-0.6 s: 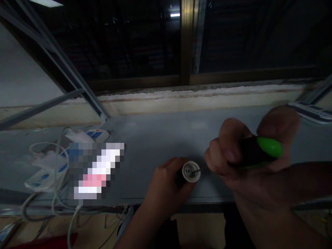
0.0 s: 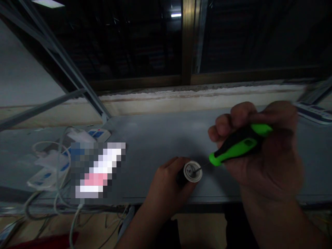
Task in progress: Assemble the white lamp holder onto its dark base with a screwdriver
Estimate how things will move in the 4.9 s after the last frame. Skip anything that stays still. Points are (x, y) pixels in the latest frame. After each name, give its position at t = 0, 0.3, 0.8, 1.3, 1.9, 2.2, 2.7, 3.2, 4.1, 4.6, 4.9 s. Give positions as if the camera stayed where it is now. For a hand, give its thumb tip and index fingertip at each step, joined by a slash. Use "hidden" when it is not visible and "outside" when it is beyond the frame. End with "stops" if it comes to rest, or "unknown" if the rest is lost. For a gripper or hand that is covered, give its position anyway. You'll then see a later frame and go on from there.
green and black screwdriver: (233, 148) (250, 155) (252, 154) (238, 152) (260, 156) (259, 159) (234, 164) (227, 155) (239, 155) (231, 152) (246, 153)
right hand: (265, 138)/(266, 131) (324, 117)/(283, 136) unknown

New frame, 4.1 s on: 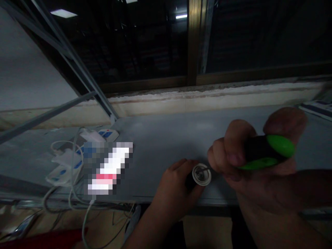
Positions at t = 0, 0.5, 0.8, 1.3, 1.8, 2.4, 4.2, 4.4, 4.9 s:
green and black screwdriver: (252, 155) (243, 152) (259, 153) (257, 151) (255, 152) (270, 175) (331, 154) (212, 159) (219, 149)
white round lamp holder: (201, 174) (201, 173) (200, 173) (199, 172) (200, 172) (199, 173) (197, 168) (196, 166) (210, 155)
dark lamp holder base: (190, 181) (189, 179) (188, 179) (189, 178) (189, 178) (188, 179) (188, 176) (187, 174) (188, 167)
left hand: (202, 182)/(204, 175) (202, 181)/(204, 173) (202, 182)/(203, 173) (202, 181)/(203, 172) (201, 181)/(202, 173) (198, 181)/(201, 171) (195, 175)/(197, 164) (194, 173)/(197, 162) (193, 169)/(193, 159)

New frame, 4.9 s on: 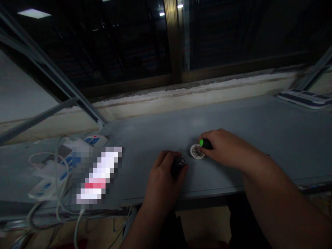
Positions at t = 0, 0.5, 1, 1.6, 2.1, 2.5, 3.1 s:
green and black screwdriver: (206, 144) (252, 130) (199, 157) (195, 156) (197, 156) (199, 153) (213, 140)
dark lamp holder base: (178, 165) (179, 165) (178, 161) (177, 160) (177, 160) (178, 160) (178, 157)
right hand: (197, 148)/(200, 147) (216, 130)/(221, 129) (185, 166)/(182, 159) (184, 163)/(183, 157) (183, 164)/(185, 158) (186, 162)/(186, 156) (212, 145)/(205, 141)

